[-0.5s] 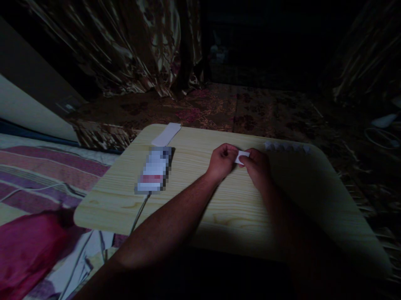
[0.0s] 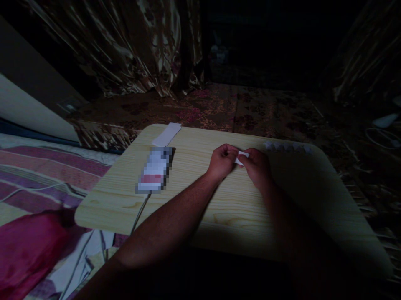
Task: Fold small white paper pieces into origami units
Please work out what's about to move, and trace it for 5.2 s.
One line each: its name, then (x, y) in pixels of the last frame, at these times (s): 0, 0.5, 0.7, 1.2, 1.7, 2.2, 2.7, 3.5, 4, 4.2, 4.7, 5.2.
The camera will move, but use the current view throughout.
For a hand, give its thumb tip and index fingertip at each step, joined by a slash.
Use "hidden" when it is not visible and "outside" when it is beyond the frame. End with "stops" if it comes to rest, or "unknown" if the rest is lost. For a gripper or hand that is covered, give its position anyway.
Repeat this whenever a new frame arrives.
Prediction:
right hand: (239, 155)/(240, 156) (239, 156)/(240, 159) (238, 157)/(240, 158) (238, 157)/(241, 159) (240, 156)/(242, 158) (242, 154)/(242, 157) (245, 150)/(246, 155) (244, 150)/(245, 155) (243, 151)/(243, 156) (244, 153)/(244, 151) stops

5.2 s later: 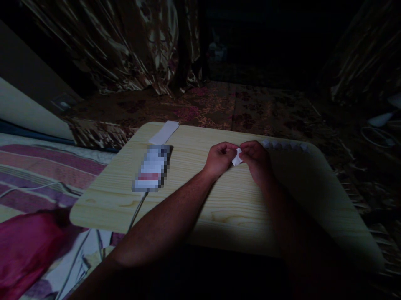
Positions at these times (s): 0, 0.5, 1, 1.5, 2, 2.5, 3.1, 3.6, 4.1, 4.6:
small white folded paper piece: (237, 157) (239, 158) (237, 156) (235, 154) (234, 153) (236, 148) stops
left hand: (238, 151)/(238, 149) (239, 154)/(239, 151) (238, 156)/(237, 149) (237, 154)/(234, 147) (237, 155)/(235, 146) (241, 155)/(236, 155) (239, 151)/(233, 152) (240, 152)/(234, 153) stops
right hand: (240, 154)/(242, 148) (240, 153)/(242, 148) (240, 154)/(242, 148) (240, 154)/(242, 151) (240, 152)/(241, 153) (243, 149)/(244, 151) (243, 151)/(242, 146) (240, 152)/(240, 152) (241, 152)/(239, 152) (242, 154)/(238, 154)

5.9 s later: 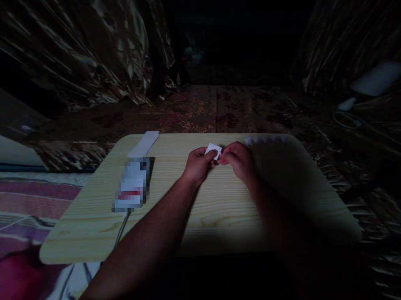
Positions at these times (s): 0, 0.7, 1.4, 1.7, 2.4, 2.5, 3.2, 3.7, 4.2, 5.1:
right hand: (222, 154)/(224, 152) (221, 154)/(222, 154) (221, 155)/(223, 156) (222, 155)/(224, 158) (223, 155)/(224, 158) (223, 155)/(224, 158) (222, 157)/(223, 160) (223, 156)/(224, 160) (222, 156)/(223, 161) (224, 152)/(225, 148)

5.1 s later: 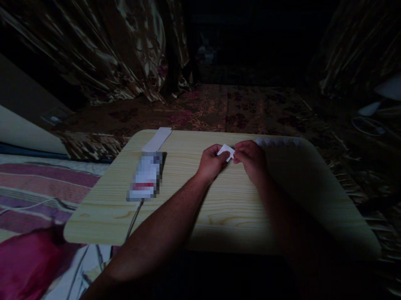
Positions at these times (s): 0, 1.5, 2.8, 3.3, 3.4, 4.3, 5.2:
small white folded paper piece: (226, 152) (228, 157) (232, 173) stops
left hand: (231, 153)/(228, 153) (231, 156)/(227, 159) (230, 171)/(232, 171) stops
right hand: (235, 152)/(236, 148) (233, 158)/(232, 156) (235, 167)/(235, 168) (235, 168)/(236, 168) (234, 169)/(236, 169) (233, 166)/(233, 167) (233, 166)/(233, 167)

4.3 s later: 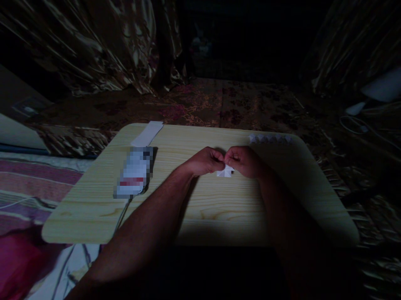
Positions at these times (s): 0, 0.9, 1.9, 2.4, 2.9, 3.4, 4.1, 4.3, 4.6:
small white folded paper piece: (226, 170) (227, 170) (227, 166) (227, 159) (227, 161) (225, 161) stops
left hand: (223, 168)/(224, 169) (224, 169)/(224, 169) (228, 165)/(226, 165) (230, 158)/(225, 157) (230, 159)/(224, 158) (229, 160)/(224, 158) (227, 154)/(222, 156) stops
right hand: (226, 162)/(226, 162) (225, 161)/(225, 162) (227, 157)/(227, 159) (231, 155)/(230, 156) (230, 156)/(229, 157) stops

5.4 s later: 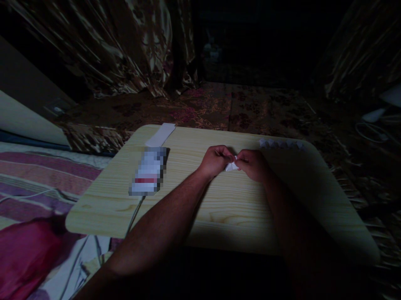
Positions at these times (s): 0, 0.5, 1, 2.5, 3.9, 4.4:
small white folded paper piece: (232, 164) (233, 163) (235, 154) (228, 148) (230, 158) (230, 165)
left hand: (236, 159)/(231, 159) (236, 157)/(233, 158) (238, 159)/(233, 157) (233, 154)/(229, 148) (235, 155)/(232, 156) (234, 161)/(232, 162)
right hand: (236, 161)/(237, 164) (237, 161)/(238, 164) (241, 155)/(242, 157) (233, 158)/(236, 152) (236, 158)/(234, 156) (236, 162)/(236, 162)

